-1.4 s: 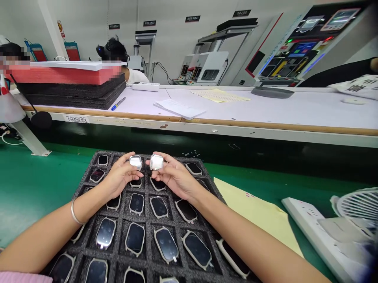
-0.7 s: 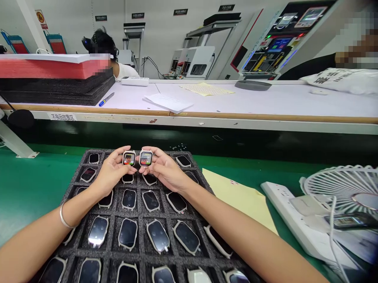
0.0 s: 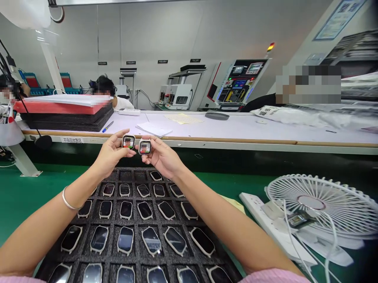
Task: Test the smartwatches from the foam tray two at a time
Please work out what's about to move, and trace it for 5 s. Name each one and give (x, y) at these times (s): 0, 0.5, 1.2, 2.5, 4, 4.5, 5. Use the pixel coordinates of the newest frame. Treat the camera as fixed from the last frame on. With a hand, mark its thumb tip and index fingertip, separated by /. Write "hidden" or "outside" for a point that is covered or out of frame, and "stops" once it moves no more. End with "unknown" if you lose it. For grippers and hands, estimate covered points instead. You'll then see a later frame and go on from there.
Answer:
silver smartwatch body: (128, 142) (127, 166) (129, 175) (126, 178) (127, 178) (123, 172) (119, 166)
silver smartwatch body: (145, 147) (144, 164) (142, 176) (142, 178) (142, 176) (146, 174) (150, 172)
left hand: (133, 149)/(129, 129) (132, 172)/(129, 155) (128, 177)/(130, 168) (131, 180)/(128, 171) (131, 179)/(129, 170) unknown
right hand: (148, 139)/(143, 138) (144, 172)/(141, 156) (142, 181)/(139, 169) stops

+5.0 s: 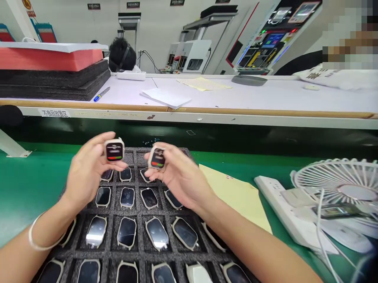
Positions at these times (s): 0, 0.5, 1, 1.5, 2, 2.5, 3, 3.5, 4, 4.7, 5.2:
silver smartwatch body: (115, 150) (124, 162) (103, 153) (105, 157) stops
silver smartwatch body: (157, 158) (143, 164) (127, 156) (126, 159) (126, 159) (126, 159) hidden hidden hidden hidden hidden
silver smartwatch body: (162, 157) (162, 157) (162, 157) (162, 157) (162, 157) (163, 157) (140, 142) (118, 159) (121, 162) stops
silver smartwatch body: (180, 158) (180, 158) (180, 158) (180, 158) (180, 158) (182, 159) (178, 152) (126, 173) (129, 169) stops
left hand: (105, 147)/(112, 138) (132, 165)/(129, 155) (105, 158)/(107, 147) (93, 158)/(85, 159) (103, 155)/(100, 145) (171, 159)/(161, 154) (142, 137)/(141, 140) (124, 164)/(124, 154) (126, 167)/(126, 154) stops
right hand: (166, 151)/(157, 147) (143, 167)/(141, 155) (126, 165)/(121, 151) (137, 146)/(134, 136) (175, 153)/(178, 153) (175, 155)/(182, 155) (172, 148)/(174, 148) (130, 170)/(125, 162) (134, 174)/(129, 158) (138, 173)/(130, 157) (139, 172)/(129, 156)

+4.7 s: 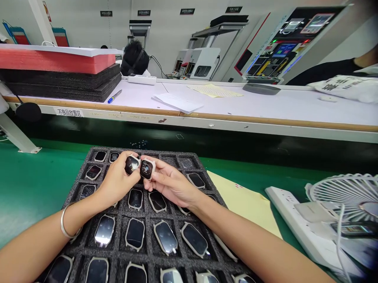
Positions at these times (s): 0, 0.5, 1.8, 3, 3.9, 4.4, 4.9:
silver smartwatch body: (146, 169) (147, 168) (148, 170) (149, 170) (155, 164) stops
left hand: (138, 169)/(138, 158) (137, 169)/(137, 156) (139, 169)/(139, 156) (140, 168)/(139, 156) (135, 156)/(137, 151) (140, 165)/(140, 156) (141, 167)/(141, 157)
right hand: (152, 175)/(142, 158) (152, 173)/(141, 157) (152, 176)/(142, 159) (153, 176)/(142, 159) (157, 161)/(150, 155) (156, 169)/(152, 156) (155, 165)/(152, 156)

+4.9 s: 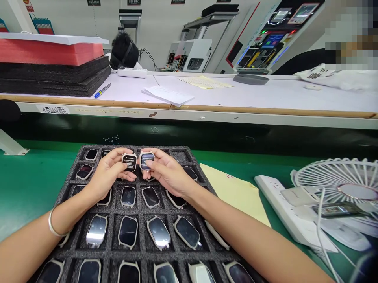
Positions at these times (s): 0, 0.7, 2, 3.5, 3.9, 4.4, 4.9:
silver smartwatch body: (129, 162) (130, 161) (131, 164) (119, 153) (127, 160) (132, 161) (132, 161)
silver smartwatch body: (147, 160) (147, 161) (147, 162) (167, 235) (151, 158) stops
left hand: (131, 164)/(132, 154) (134, 167)/(133, 154) (131, 164)/(133, 156) (131, 160)/(123, 136) (132, 163)/(129, 151) (132, 159)/(132, 149) (135, 167)/(133, 151)
right hand: (145, 162)/(142, 152) (144, 169)/(142, 152) (145, 168)/(142, 155) (178, 268)/(146, 224) (152, 161)/(150, 150) (152, 154)/(148, 151) (149, 169)/(148, 152)

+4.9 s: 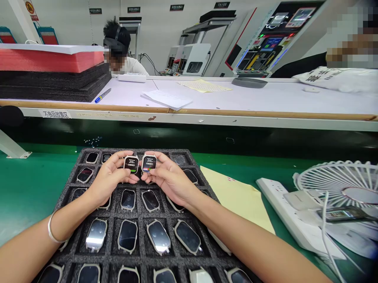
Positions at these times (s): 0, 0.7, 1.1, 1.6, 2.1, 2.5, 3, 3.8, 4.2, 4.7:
silver smartwatch body: (131, 164) (131, 163) (131, 164) (130, 163) (130, 163) (129, 164) (133, 166) (133, 166) (131, 159) (141, 34)
silver smartwatch body: (149, 164) (148, 162) (148, 162) (147, 163) (147, 163) (147, 163) (150, 163) (150, 164) (149, 159) (195, 28)
left hand: (134, 170)/(133, 154) (137, 173)/(133, 153) (136, 174)/(133, 153) (135, 174)/(133, 154) (135, 174)/(133, 154) (136, 172)/(133, 154) (133, 170)/(134, 155) (132, 169)/(135, 156) (129, 159)/(133, 146) (161, 66)/outside
right hand: (148, 172)/(147, 155) (148, 173)/(146, 155) (148, 173)/(146, 155) (148, 173)/(146, 154) (148, 173)/(145, 154) (146, 170)/(145, 155) (147, 168)/(147, 155) (147, 172)/(146, 156) (154, 148)/(146, 147) (198, 52)/outside

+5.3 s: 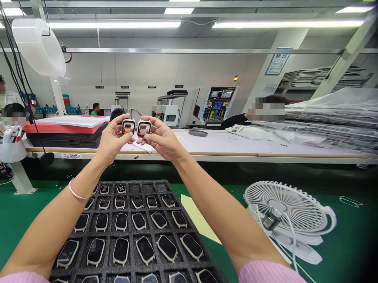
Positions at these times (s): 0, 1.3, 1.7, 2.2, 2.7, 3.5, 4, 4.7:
silver smartwatch body: (128, 127) (125, 180) stops
silver smartwatch body: (144, 129) (137, 180) (137, 181) stops
left hand: (136, 134)/(130, 115) (129, 182)/(128, 171) (127, 184)/(127, 171) (124, 187)/(121, 174) (127, 189)/(124, 173) (128, 188)/(125, 173) (127, 185)/(123, 172) (127, 188)/(124, 174)
right hand: (143, 137)/(142, 119) (136, 182)/(134, 173) (136, 186)/(134, 174) (137, 189)/(136, 178) (137, 190)/(136, 176) (139, 191)/(137, 179) (138, 189)/(136, 176) (137, 191)/(135, 176)

